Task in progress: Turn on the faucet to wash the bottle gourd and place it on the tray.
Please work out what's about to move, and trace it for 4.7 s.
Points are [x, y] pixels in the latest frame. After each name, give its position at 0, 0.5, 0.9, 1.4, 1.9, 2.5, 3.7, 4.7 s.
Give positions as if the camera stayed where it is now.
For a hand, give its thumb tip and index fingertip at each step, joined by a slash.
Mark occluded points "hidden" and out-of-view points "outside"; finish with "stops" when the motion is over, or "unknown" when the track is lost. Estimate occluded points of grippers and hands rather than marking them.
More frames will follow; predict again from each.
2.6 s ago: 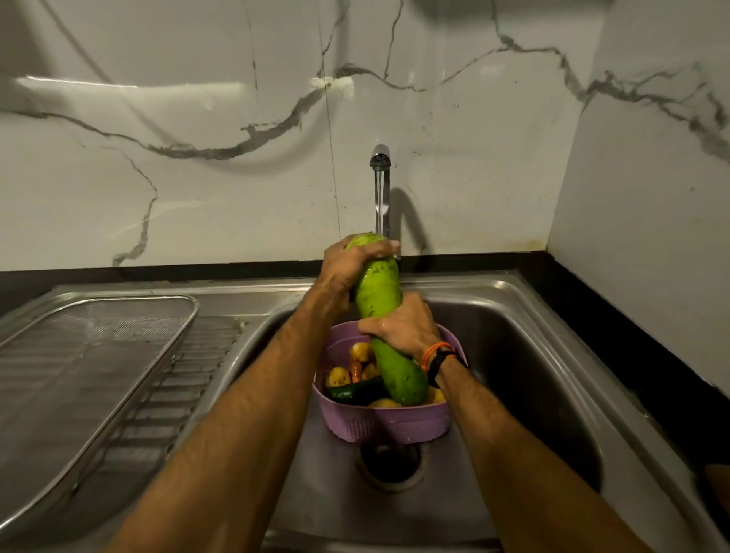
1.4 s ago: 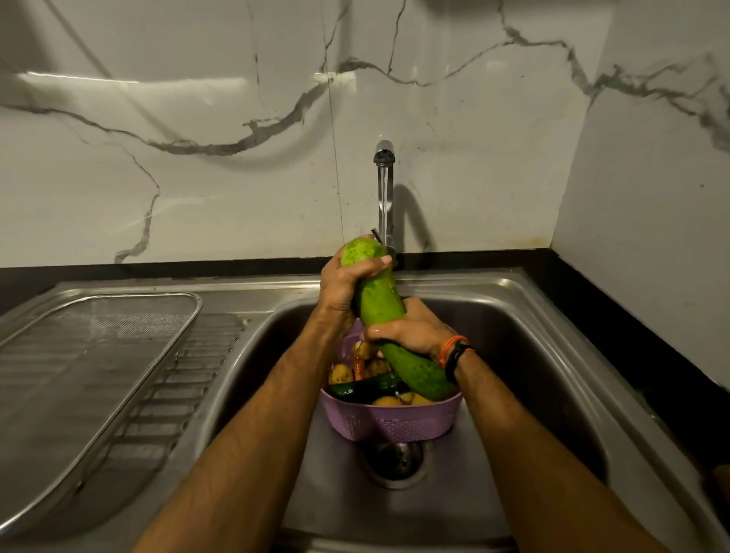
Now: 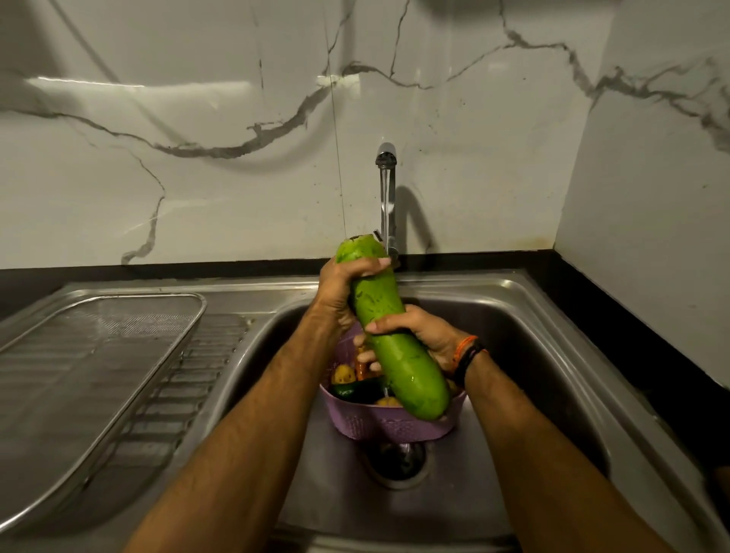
light green bottle gourd: [388, 328] [392, 324] [395, 328] [386, 329] [393, 330] [397, 323] [400, 304] [392, 310]
left hand: [391, 263]/[383, 254] [406, 241]/[380, 231] [395, 228]/[382, 237] [379, 233]/[360, 245] [392, 232]/[365, 244] [389, 242]/[378, 246] [414, 258]/[365, 235] [389, 238]/[360, 250]
right hand: [362, 337]/[357, 334] [379, 321]/[388, 316] [366, 323]/[388, 316] [348, 328]/[378, 315] [370, 327]/[388, 316] [360, 316]/[376, 311] [393, 319]/[412, 291] [378, 324]/[401, 294]

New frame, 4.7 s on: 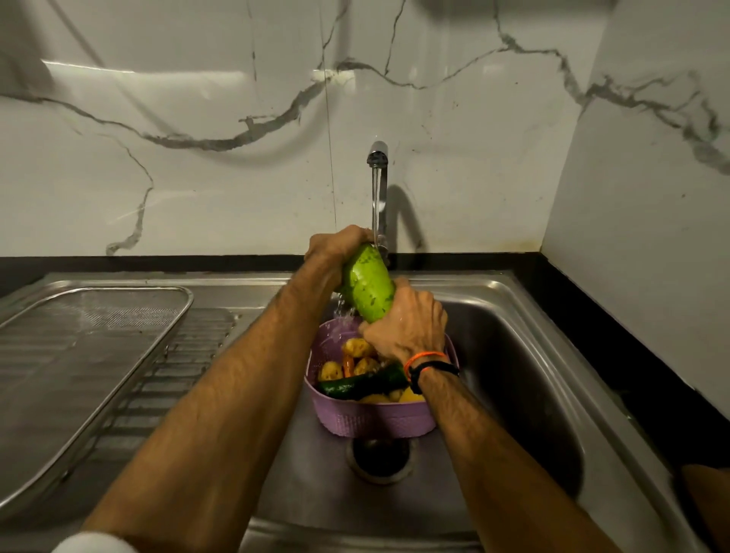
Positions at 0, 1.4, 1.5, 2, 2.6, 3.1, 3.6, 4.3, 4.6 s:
light green bottle gourd: [380, 308] [371, 302] [363, 305] [366, 303] [407, 295] [358, 329] [320, 330] [259, 330] [272, 388]
left hand: [379, 236]/[350, 247] [333, 327]/[328, 302] [320, 310]/[317, 303] [315, 314]/[317, 314] [344, 315]/[350, 300] [367, 318]/[349, 293] [350, 321]/[320, 287] [289, 310]/[250, 264] [299, 367]/[274, 336]
right hand: [366, 321]/[390, 292] [372, 288]/[374, 290] [360, 295]/[366, 296] [364, 291]/[370, 292] [413, 280]/[415, 287] [346, 299]/[358, 314] [350, 281]/[347, 311] [328, 394]/[331, 377] [319, 401]/[327, 380]

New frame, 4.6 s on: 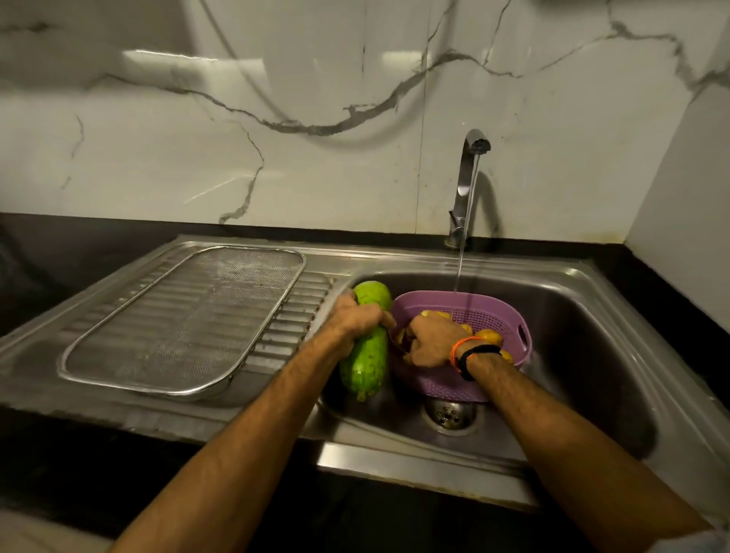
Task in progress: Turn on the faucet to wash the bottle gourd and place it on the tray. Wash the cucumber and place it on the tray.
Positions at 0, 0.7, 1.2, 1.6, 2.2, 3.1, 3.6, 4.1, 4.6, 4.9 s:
light green bottle gourd: [367, 340] [353, 305] [220, 294] [241, 320] [239, 323] [226, 325] stops
dark green cucumber: [452, 347] [452, 347] [452, 347] [452, 347] [452, 347] [452, 347] [461, 344] [446, 313] [450, 287] [448, 289]
left hand: [395, 323]/[370, 297] [384, 286]/[355, 259] [258, 278]/[211, 224] [275, 302]/[243, 264] [269, 302]/[243, 266] [448, 334]/[431, 319] [438, 351]/[433, 336] [445, 308]/[451, 310] [449, 268]/[469, 278] [444, 268]/[451, 270]
right hand: [404, 356]/[409, 341] [395, 331]/[395, 321] [284, 312]/[290, 273] [281, 317]/[280, 283] [294, 315]/[295, 276] [464, 341]/[462, 327] [471, 326]/[481, 317] [449, 295]/[457, 283] [441, 256]/[440, 263] [439, 254]/[447, 257]

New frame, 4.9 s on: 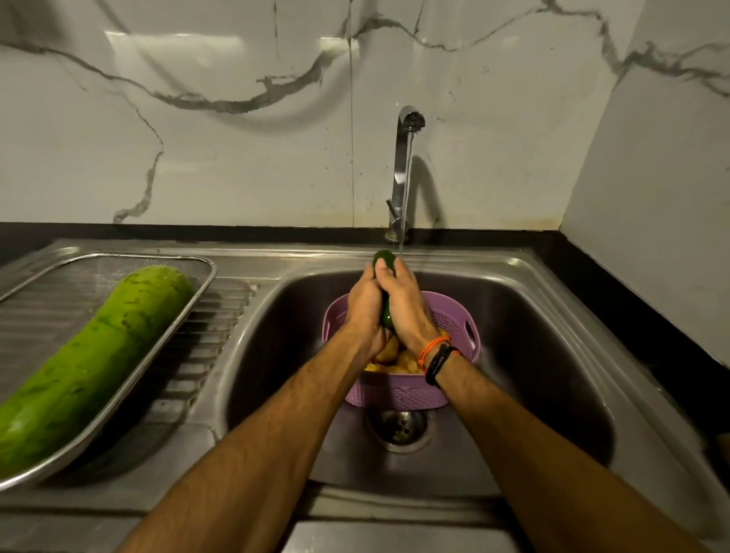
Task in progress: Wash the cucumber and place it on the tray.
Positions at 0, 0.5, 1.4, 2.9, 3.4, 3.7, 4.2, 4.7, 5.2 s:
left hand: [383, 265]/[391, 267] [394, 280]/[403, 268] [393, 271]/[403, 276] unknown
right hand: [375, 250]/[386, 253] [381, 242]/[400, 247] [380, 237]/[395, 250] [375, 242]/[396, 256] [375, 252]/[390, 253] [367, 253]/[387, 255] [380, 263]/[387, 256] [403, 272]/[403, 252] [376, 261]/[395, 252]

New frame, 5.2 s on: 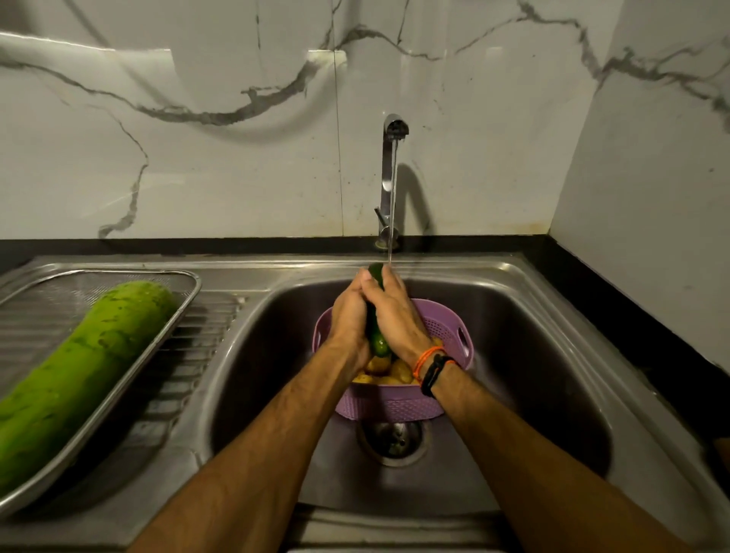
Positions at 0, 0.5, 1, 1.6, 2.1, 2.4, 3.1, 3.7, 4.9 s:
dark green cucumber: [375, 310] [380, 312] [386, 316] [384, 318] [387, 310] [384, 308] [385, 321] [388, 323] [369, 314]
left hand: [368, 274]/[389, 276] [381, 284]/[397, 280] [384, 281]/[393, 282] [389, 286]/[393, 282] [372, 293]/[375, 269] [380, 287]/[397, 283] [384, 297]/[391, 279] [388, 303]/[392, 277] [390, 322]/[373, 271]
right hand: [364, 270]/[385, 260] [367, 262]/[391, 253] [376, 258]/[397, 253] [374, 262]/[392, 256] [387, 277]/[393, 257] [391, 278]/[391, 257] [379, 263]/[395, 255] [385, 263]/[398, 253] [384, 289]/[386, 256]

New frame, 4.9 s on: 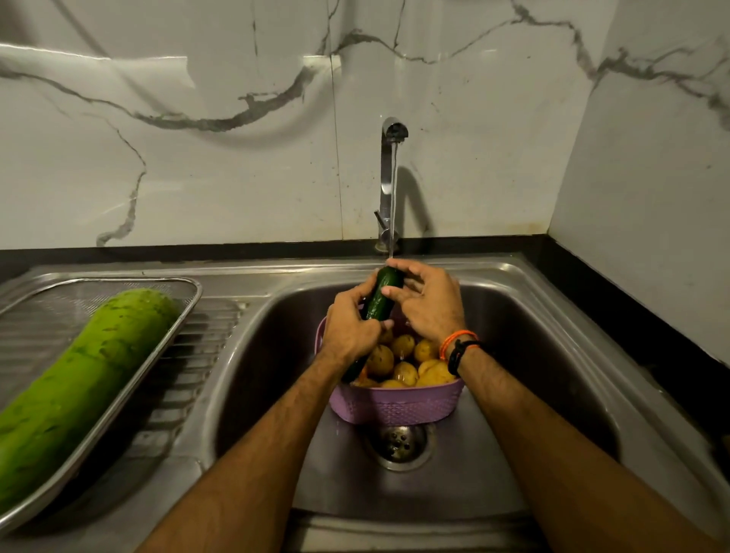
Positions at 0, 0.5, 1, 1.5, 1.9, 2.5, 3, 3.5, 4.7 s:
dark green cucumber: [372, 317] [372, 315] [371, 318] [371, 316] [371, 314] [395, 297] [381, 311] [389, 317] [377, 328]
left hand: [393, 325]/[374, 274] [397, 320]/[377, 271] [394, 327]/[381, 273] [392, 324]/[377, 270] [391, 321]/[376, 268] [374, 308]/[359, 288] [380, 287]/[354, 271] [384, 306]/[393, 309] [387, 347]/[379, 281]
right hand: [386, 291]/[388, 259] [384, 287]/[388, 252] [382, 295]/[380, 263] [380, 292]/[381, 258] [383, 291]/[388, 256] [427, 285]/[437, 276] [374, 319]/[383, 291] [388, 300]/[410, 258] [371, 318]/[381, 268]

